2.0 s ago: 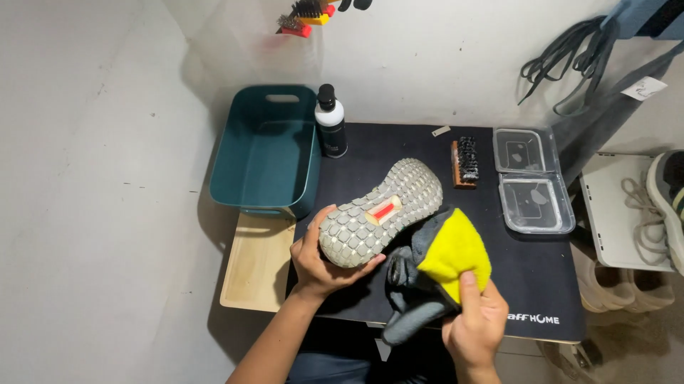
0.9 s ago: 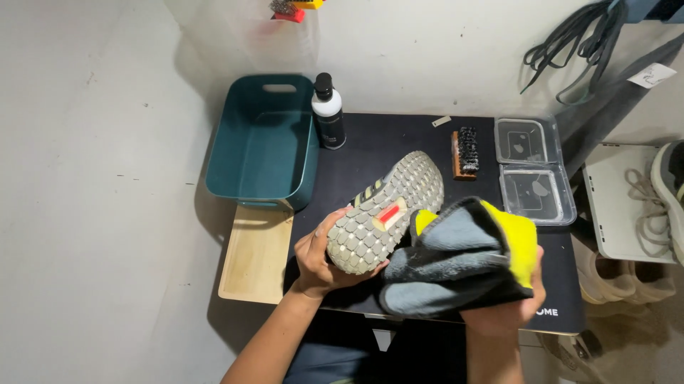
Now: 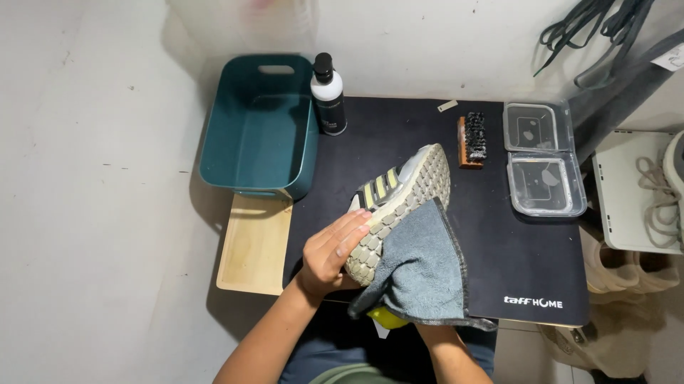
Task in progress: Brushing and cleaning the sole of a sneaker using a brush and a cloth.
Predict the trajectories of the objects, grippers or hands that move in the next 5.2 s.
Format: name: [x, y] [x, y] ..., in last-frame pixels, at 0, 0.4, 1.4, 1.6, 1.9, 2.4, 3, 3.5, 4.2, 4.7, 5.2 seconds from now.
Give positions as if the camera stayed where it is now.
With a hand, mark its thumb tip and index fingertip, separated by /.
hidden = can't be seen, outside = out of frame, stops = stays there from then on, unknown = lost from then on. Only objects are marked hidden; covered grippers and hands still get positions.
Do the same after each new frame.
gray sneaker with pale yellow stripes: [395, 203] [395, 202] [404, 200] [404, 198] [401, 215] [393, 207] [400, 209] [393, 218] [398, 219] [399, 229] [396, 230]
gray and yellow microfiber cloth: [419, 269] [410, 273] [393, 290] [418, 282] [458, 254] [434, 220] [431, 251] [448, 200] [441, 205] [430, 214] [432, 208]
left hand: [376, 273]/[370, 227] [374, 271]/[372, 227] [361, 260]/[373, 230] [364, 273]/[375, 229] [377, 273]/[376, 229] [376, 274]/[376, 230] [377, 279]/[382, 242] [364, 264]/[389, 241] [376, 273]/[399, 252] [388, 280]/[405, 264] [384, 285]/[396, 262]
right hand: [457, 245]/[454, 233] [451, 265]/[449, 253] [389, 265]/[380, 260] [402, 267]/[393, 260] [443, 237]/[438, 237] [421, 238]/[422, 247] [405, 228]/[414, 242] [428, 200]/[452, 196] [418, 220]/[423, 215] [436, 194]/[435, 178] [424, 244]/[428, 236]

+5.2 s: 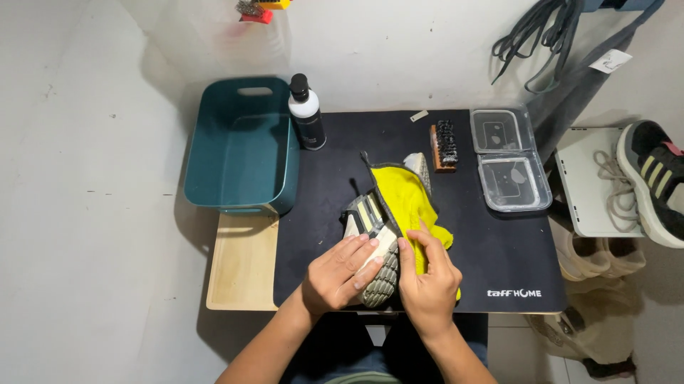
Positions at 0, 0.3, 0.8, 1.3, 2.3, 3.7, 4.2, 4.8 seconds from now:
gray sneaker with pale yellow stripes: [376, 233] [381, 230] [392, 220] [394, 217] [388, 220] [397, 201] stops
gray and yellow microfiber cloth: [409, 210] [415, 227] [433, 282] [521, 271] [449, 212] [449, 211] [452, 230] [456, 218]
left hand: [369, 286]/[379, 262] [368, 285]/[378, 260] [352, 275]/[365, 239] [366, 275]/[364, 237] [376, 270]/[369, 238] [369, 245]/[365, 222] [355, 233]/[357, 218] [383, 246]/[358, 213]
right hand: [404, 244]/[407, 237] [404, 266]/[406, 263] [455, 266]/[440, 261] [556, 318]/[550, 327] [417, 227]/[409, 229] [452, 213]/[446, 204] [442, 260]/[466, 237] [456, 237]/[442, 234]

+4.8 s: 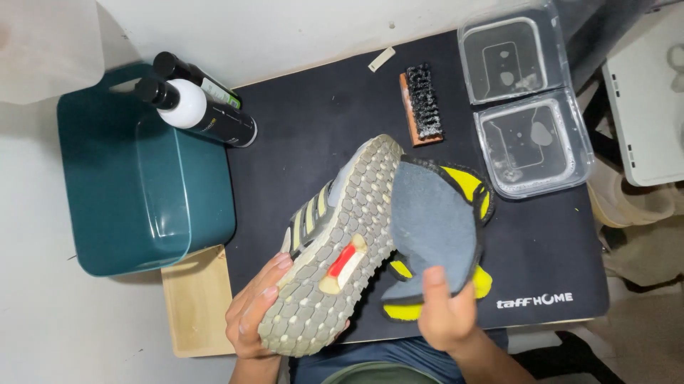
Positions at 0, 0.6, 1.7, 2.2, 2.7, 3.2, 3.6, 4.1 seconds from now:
gray sneaker with pale yellow stripes: [335, 245] [326, 287] [322, 315] [330, 316] [328, 318] [333, 303] [282, 338] [287, 327]
gray and yellow microfiber cloth: [436, 233] [431, 258] [431, 268] [427, 287] [436, 261] [442, 273] [491, 265] [473, 270]
left hand: [325, 315]/[273, 288] [315, 364]/[273, 320] outside/[282, 342] outside/[303, 344] outside/[292, 347] [327, 383]/[278, 333] outside/[200, 361] outside/[205, 367]
right hand: [435, 267]/[420, 255] [397, 310]/[392, 314] [404, 310]/[407, 308] [425, 277]/[429, 334] [436, 278]/[420, 292] [470, 300]/[455, 272] [571, 301]/[551, 281] [526, 306]/[524, 269]

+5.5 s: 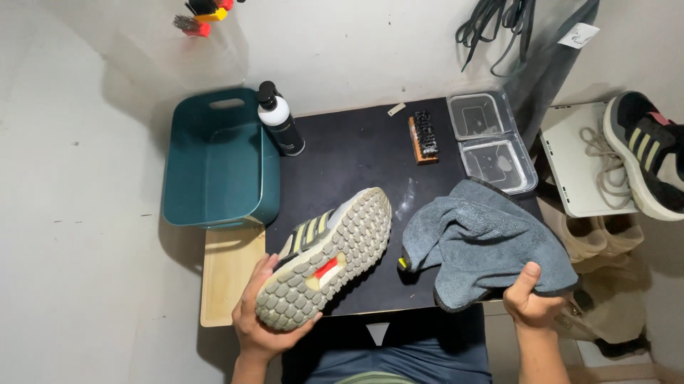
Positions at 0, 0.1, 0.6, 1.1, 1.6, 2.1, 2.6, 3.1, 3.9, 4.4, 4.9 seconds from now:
gray sneaker with pale yellow stripes: [325, 256] [322, 256] [338, 243] [348, 264] [342, 258] [338, 257] [334, 260] [329, 264] [331, 257] [315, 260] [342, 258]
gray and yellow microfiber cloth: [484, 243] [484, 245] [482, 245] [494, 253] [425, 225] [422, 226] [416, 234] [413, 241] [414, 249] [380, 263] [436, 254]
left hand: [319, 315]/[267, 272] [316, 310]/[254, 268] [317, 290]/[312, 239] [332, 322]/[313, 256] [322, 310]/[317, 245] [315, 304]/[318, 239] [313, 307]/[319, 241] [313, 309]/[320, 243] [310, 305]/[314, 239] [312, 305]/[313, 239] [316, 307]/[316, 242]
right hand: [532, 264]/[549, 252] [534, 264]/[552, 252] [533, 263]/[538, 255] [545, 279]/[553, 267] [399, 253]/[408, 249] [395, 246]/[412, 258] [383, 274]/[403, 283] [366, 286]/[390, 301] [379, 292]/[394, 314] [404, 311]/[390, 307] [429, 291]/[442, 274]

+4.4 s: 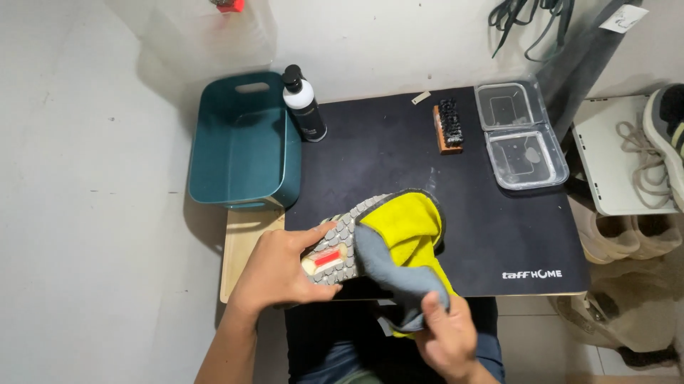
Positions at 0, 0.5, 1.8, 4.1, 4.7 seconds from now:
gray sneaker with pale yellow stripes: [339, 244] [366, 244] [371, 245] [367, 267] [338, 268]
gray and yellow microfiber cloth: [404, 251] [461, 245] [480, 250] [466, 309] [418, 268]
left hand: [336, 289]/[337, 224] [339, 292]/[340, 227] [346, 295]/[345, 232] [335, 308]/[335, 254] [328, 335]/[309, 256]
right hand: [428, 300]/[412, 296] [453, 282]/[467, 265] [526, 275]/[531, 262] [480, 334]/[484, 302] [391, 301]/[387, 277]

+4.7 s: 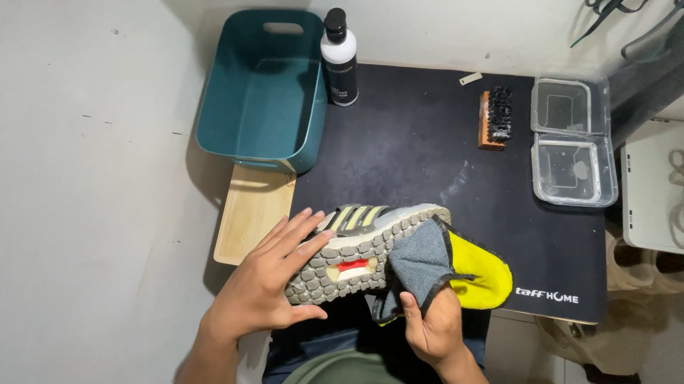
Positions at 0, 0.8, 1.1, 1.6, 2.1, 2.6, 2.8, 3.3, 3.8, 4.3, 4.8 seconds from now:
gray sneaker with pale yellow stripes: [358, 253] [366, 261] [387, 256] [370, 256] [387, 256] [383, 240] [379, 239] [377, 244] [384, 243] [379, 238] [378, 233]
gray and yellow microfiber cloth: [441, 267] [402, 305] [377, 307] [415, 265] [405, 326] [401, 290] [406, 284] [429, 278] [442, 301] [484, 317] [636, 109]
left hand: [333, 321]/[330, 234] [344, 336]/[320, 249] [351, 317]/[325, 241] [371, 331]/[333, 245] [376, 335]/[339, 239] [356, 342]/[340, 243] [352, 331]/[342, 245] [373, 330]/[338, 241] [371, 307]/[331, 235] [365, 294]/[331, 234] [353, 294]/[328, 224]
right hand: [406, 296]/[405, 270] [362, 342]/[364, 321] [341, 343]/[343, 320] [401, 302]/[408, 277] [390, 343]/[376, 359] [367, 308]/[360, 313] [398, 292]/[375, 300] [424, 293]/[428, 277] [480, 305]/[479, 274] [572, 333]/[544, 364] outside

